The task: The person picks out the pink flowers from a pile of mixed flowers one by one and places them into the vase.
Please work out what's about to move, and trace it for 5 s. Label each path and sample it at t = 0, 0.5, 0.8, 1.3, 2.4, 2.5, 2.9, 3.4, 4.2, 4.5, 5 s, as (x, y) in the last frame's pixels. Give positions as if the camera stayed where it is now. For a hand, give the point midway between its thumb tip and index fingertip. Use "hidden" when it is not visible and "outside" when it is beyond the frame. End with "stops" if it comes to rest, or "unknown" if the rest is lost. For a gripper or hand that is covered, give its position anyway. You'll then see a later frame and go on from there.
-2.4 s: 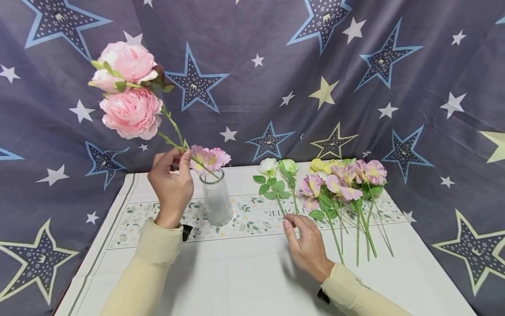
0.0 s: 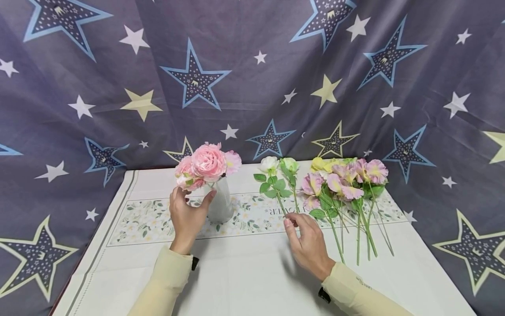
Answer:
left hand: (198, 187) (204, 198) (209, 202) (220, 210) (239, 222) (239, 222) (241, 223) stops
right hand: (279, 218) (283, 215) (285, 214) (289, 213) (311, 206) (314, 206) (325, 210) (337, 223) (339, 230) (336, 228) (334, 223)

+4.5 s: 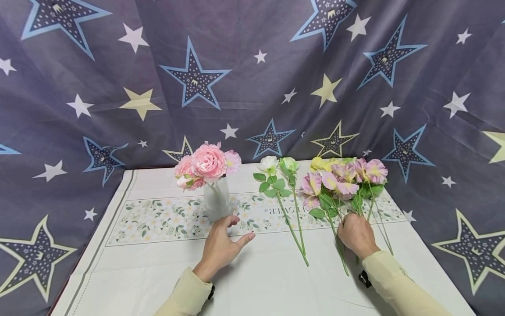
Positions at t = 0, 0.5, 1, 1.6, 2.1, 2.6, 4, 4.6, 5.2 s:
pink and yellow ruffled flower: (340, 184) (336, 180) (335, 173) (331, 165) (321, 164) (312, 165) (288, 174) (276, 178) (265, 185)
left hand: (241, 226) (241, 226) (241, 226) (242, 226) (243, 226) (246, 227) (252, 227) (258, 227) (263, 226)
right hand: (336, 227) (333, 222) (330, 216) (325, 211) (317, 212) (309, 215) (285, 226) (275, 232) (268, 240)

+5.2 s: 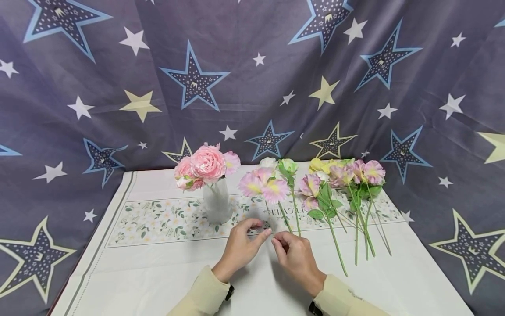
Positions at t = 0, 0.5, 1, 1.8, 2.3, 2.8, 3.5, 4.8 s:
pink and yellow ruffled flower: (264, 185) (261, 190) (259, 192) (259, 194) (250, 192) (228, 181) (198, 166) (185, 154)
left hand: (262, 226) (263, 226) (262, 225) (254, 218) (243, 205) (223, 200) (204, 186) (191, 179)

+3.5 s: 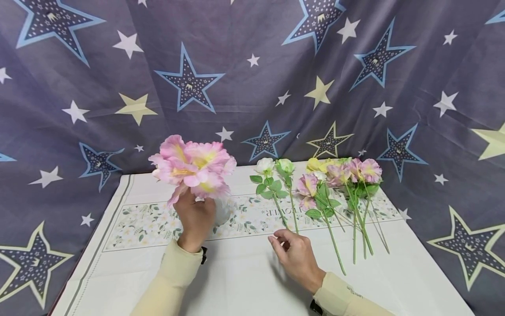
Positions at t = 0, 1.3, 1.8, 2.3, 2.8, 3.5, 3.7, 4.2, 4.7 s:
pink and yellow ruffled flower: (193, 168) (180, 156) (195, 160) (202, 168) stops
left hand: (200, 188) (187, 181) (196, 183) (199, 184) (197, 187) (210, 200) (219, 206) (232, 217) (236, 225)
right hand: (264, 236) (264, 236) (264, 237) (264, 238) (265, 236) (272, 230) (274, 230) (281, 226) (291, 220)

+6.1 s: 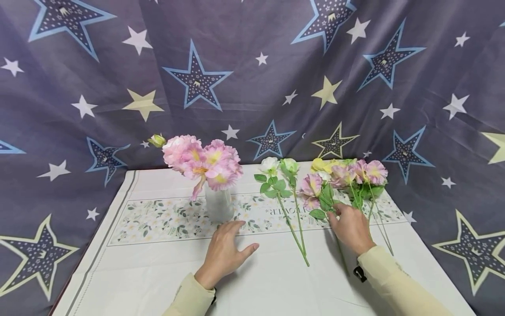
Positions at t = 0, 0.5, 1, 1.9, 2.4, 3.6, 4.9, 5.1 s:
pink and yellow ruffled flower: (312, 186) (312, 186) (312, 186) (311, 186) (309, 180) (302, 169) (285, 170) (282, 171)
right hand: (323, 208) (333, 209) (338, 215) (342, 221) (333, 216) (313, 212) (289, 221) (286, 223)

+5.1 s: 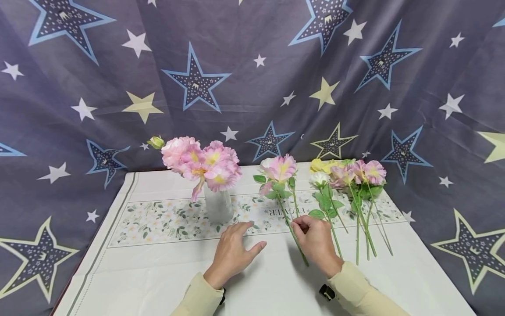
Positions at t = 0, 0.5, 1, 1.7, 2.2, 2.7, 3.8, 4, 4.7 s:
pink and yellow ruffled flower: (280, 171) (272, 175) (267, 182) (260, 188) (260, 189) (262, 189) (234, 186) (223, 180) (190, 166)
left hand: (254, 231) (258, 228) (263, 225) (267, 224) (267, 224) (264, 219) (241, 203) (234, 196) (206, 181)
right hand: (285, 223) (278, 230) (273, 237) (270, 242) (269, 241) (270, 235) (276, 226) stops

